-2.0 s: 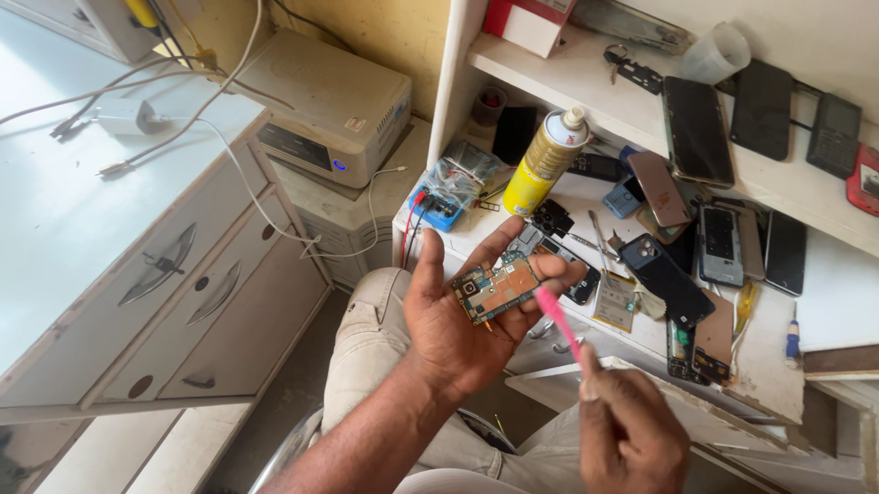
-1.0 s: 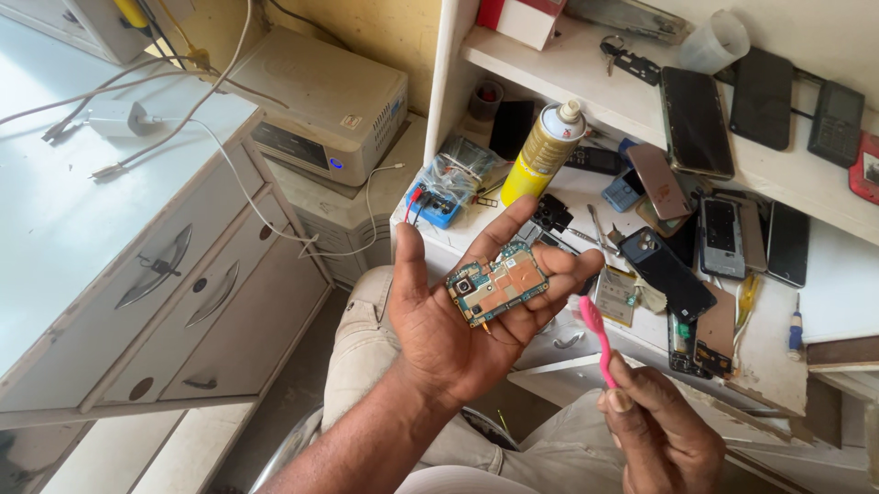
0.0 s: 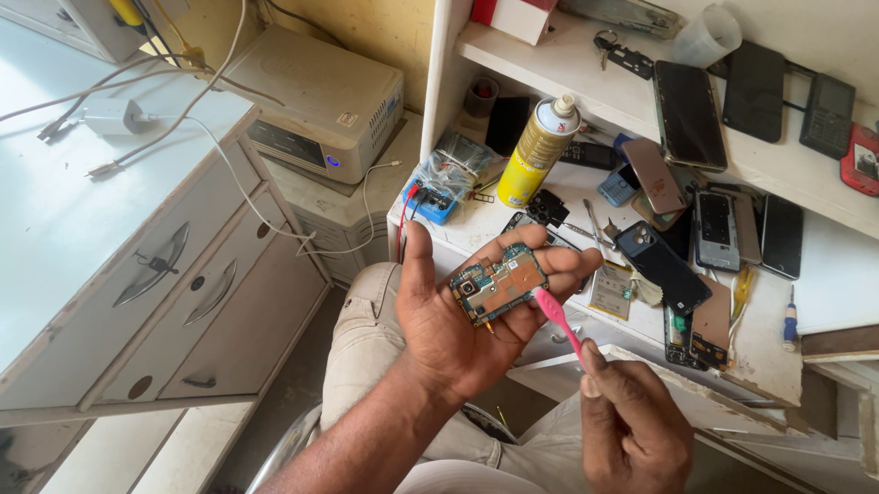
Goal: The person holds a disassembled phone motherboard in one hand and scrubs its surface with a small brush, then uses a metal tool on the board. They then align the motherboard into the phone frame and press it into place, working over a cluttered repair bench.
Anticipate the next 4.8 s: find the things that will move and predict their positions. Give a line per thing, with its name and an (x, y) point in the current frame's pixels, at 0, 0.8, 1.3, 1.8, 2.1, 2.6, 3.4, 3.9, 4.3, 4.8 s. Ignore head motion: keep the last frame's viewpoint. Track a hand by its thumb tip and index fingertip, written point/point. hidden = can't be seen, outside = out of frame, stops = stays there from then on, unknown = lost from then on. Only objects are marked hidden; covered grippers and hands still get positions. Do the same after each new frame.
phone motherboard with copper shielding: (499, 284) (493, 282) (490, 279) (496, 282) (525, 310) (526, 312) (518, 303) (524, 302) stops
pink toothbrush: (575, 343) (596, 325) (548, 343) (570, 331) (579, 312) (563, 320) (572, 329) (541, 327) (536, 321) (541, 319)
left hand: (399, 225)/(539, 232) (409, 218)/(528, 230) (407, 224)/(524, 235) (414, 220)/(541, 236) (452, 236)/(581, 266) (456, 236)/(582, 273) (438, 230)/(574, 261) (424, 236)/(579, 257) (431, 239)/(582, 268) (427, 242)/(579, 270)
right hand: (578, 383)/(576, 355) (599, 365)/(594, 357) (571, 378)/(568, 346) (585, 376)/(589, 338) (592, 363)/(595, 321) (584, 363)/(583, 326) (588, 370)/(587, 341) (558, 372)/(553, 330) stops

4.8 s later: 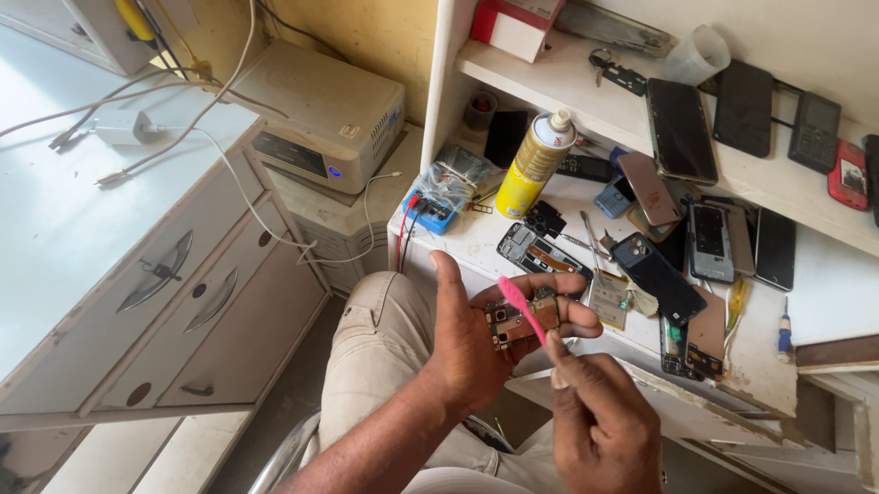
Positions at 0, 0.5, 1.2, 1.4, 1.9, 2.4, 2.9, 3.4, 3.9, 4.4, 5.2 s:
phone motherboard with copper shielding: (522, 318) (520, 321) (517, 314) (525, 318) (516, 307) (502, 299) (504, 303) (503, 299) (517, 314) (515, 317) (529, 332)
pink toothbrush: (538, 329) (558, 320) (548, 359) (591, 343) (525, 370) (542, 374) (553, 366) (542, 364) (579, 366) (527, 357) (617, 312)
left hand: (426, 253)/(576, 281) (427, 254)/(573, 281) (429, 244)/(571, 279) (436, 244)/(583, 281) (429, 247)/(562, 263) (426, 242)/(540, 253) (429, 246)/(542, 260) (428, 241)/(543, 256) (462, 257)/(555, 276) (483, 269)/(543, 280) (453, 267)/(567, 297)
right hand: (554, 380)/(548, 336) (575, 370)/(567, 338) (571, 398)/(565, 364) (600, 390)/(600, 355) (545, 413)/(539, 375) (562, 418)/(562, 382) (574, 409)/(568, 377) (577, 400)/(572, 398) (552, 385)/(573, 344) (520, 362)/(530, 331) (576, 341)/(564, 343)

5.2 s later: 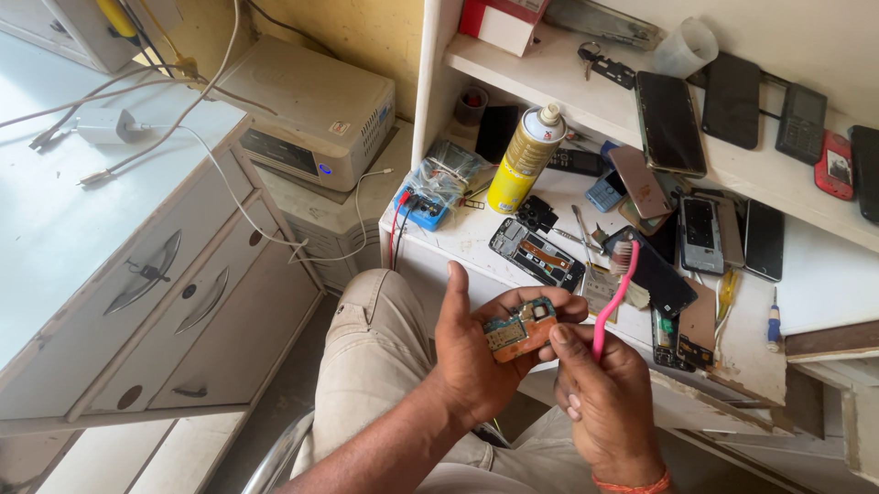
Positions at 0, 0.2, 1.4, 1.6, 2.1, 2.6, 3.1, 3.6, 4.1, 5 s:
phone motherboard with copper shielding: (521, 329) (501, 310) (496, 304) (498, 304) (500, 307) (502, 308) (501, 309) (488, 295) (473, 289) (477, 298)
pink toothbrush: (608, 307) (618, 327) (523, 355) (509, 358) (505, 351) (561, 324) (558, 317) (554, 328) (549, 344) (548, 338)
left hand: (444, 265)/(558, 294) (422, 257)/(531, 271) (407, 255)/(523, 269) (407, 255)/(527, 272) (407, 260)/(531, 275) (412, 254)/(532, 269) (413, 253)/(530, 272) (403, 242)/(524, 263) (390, 243)/(504, 253) (399, 251)/(505, 262)
right hand: (568, 337)/(556, 339) (608, 346)/(576, 341) (528, 370)/(532, 356) (526, 372)/(531, 359) (523, 369)/(528, 355) (560, 351)/(563, 340) (561, 341)/(564, 330) (556, 348)/(563, 336) (554, 360)/(564, 347) (553, 366)/(555, 350)

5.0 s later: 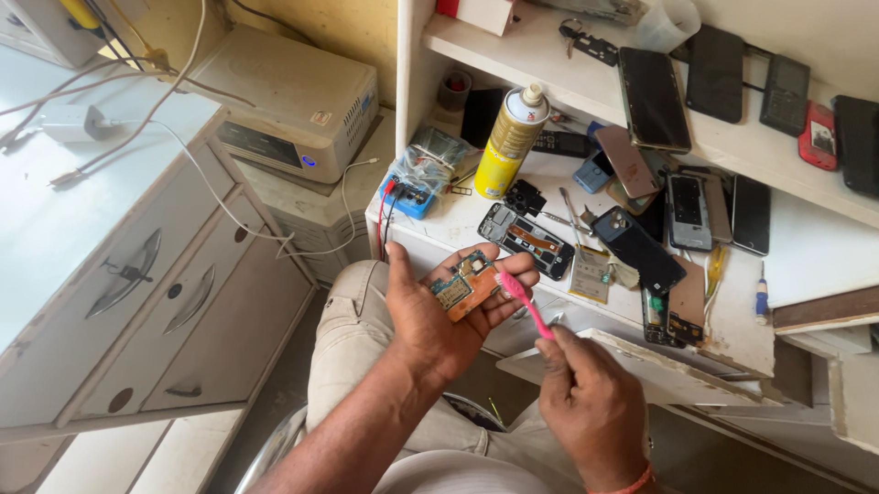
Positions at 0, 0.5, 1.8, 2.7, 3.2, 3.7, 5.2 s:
phone motherboard with copper shielding: (466, 285) (475, 282) (486, 292) (456, 280) (450, 268) (462, 255) (510, 276)
pink toothbrush: (538, 322) (593, 330) (517, 368) (630, 250) (637, 245) stops
thin metal pry tool: (571, 217) (571, 217) (571, 217) (571, 217) (570, 206) (559, 334) (568, 335)
left hand: (384, 241)/(493, 247) (385, 234)/(508, 243) (402, 239)/(519, 255) (417, 239)/(485, 243) (411, 226)/(476, 235) (415, 209)/(488, 217) (460, 213)/(546, 237)
right hand: (544, 350)/(545, 334) (590, 359)/(572, 349) (531, 376)/(532, 373) (632, 268)/(641, 248) (564, 225)/(573, 230) (562, 351)/(548, 340) (567, 349)/(549, 334)

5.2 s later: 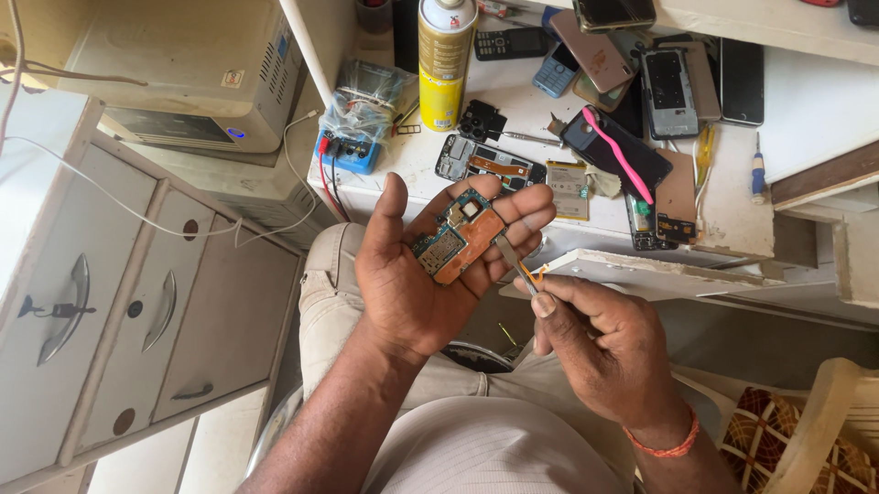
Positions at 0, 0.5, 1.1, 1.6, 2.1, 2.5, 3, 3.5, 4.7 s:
thin metal pry tool: (536, 291) (532, 289) (527, 291) (526, 290) (530, 288) (532, 289) (534, 288) (533, 290) (572, 288)
left hand: (384, 175)/(492, 182) (380, 171)/(491, 180) (375, 174)/(485, 188) (386, 177)/(485, 195) (397, 175)/(487, 191) (405, 171)/(490, 189) (410, 175)/(494, 194) (414, 180)/(492, 197) (399, 172)/(489, 184)
right hand: (541, 302)/(521, 287) (537, 300)/(520, 290) (532, 301)/(517, 291) (532, 301)/(518, 293) (532, 299)/(521, 287) (537, 299)/(525, 289) (540, 297)/(532, 285) (539, 299)/(528, 289) (576, 302)/(560, 283)

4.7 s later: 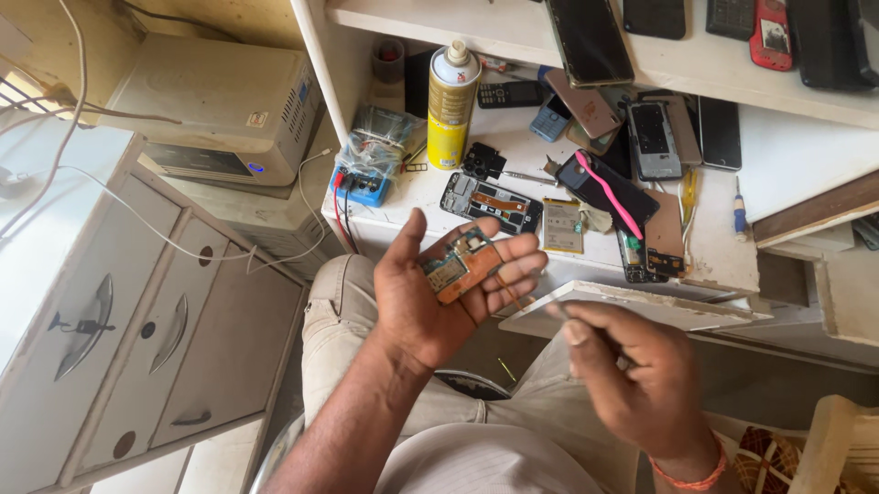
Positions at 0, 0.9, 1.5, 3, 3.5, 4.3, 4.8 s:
phone motherboard with copper shielding: (460, 265) (518, 273) (515, 253) (447, 282) (449, 312) (487, 328) (478, 313)
thin metal pry tool: (570, 320) (566, 296) (560, 274) (554, 316) (592, 399) (641, 461) (601, 424)
left hand: (413, 211)/(494, 224) (480, 253)/(503, 263) (478, 253)/(486, 261) (356, 281)/(489, 246) (344, 297)/(500, 274) (389, 280)/(548, 302) (388, 274)/(535, 290)
right hand: (574, 333)/(559, 315) (540, 277)/(533, 287) (546, 250)/(536, 258) (514, 320)/(509, 307) (613, 371)/(555, 363) (677, 468)/(608, 424) (596, 425)/(587, 382)

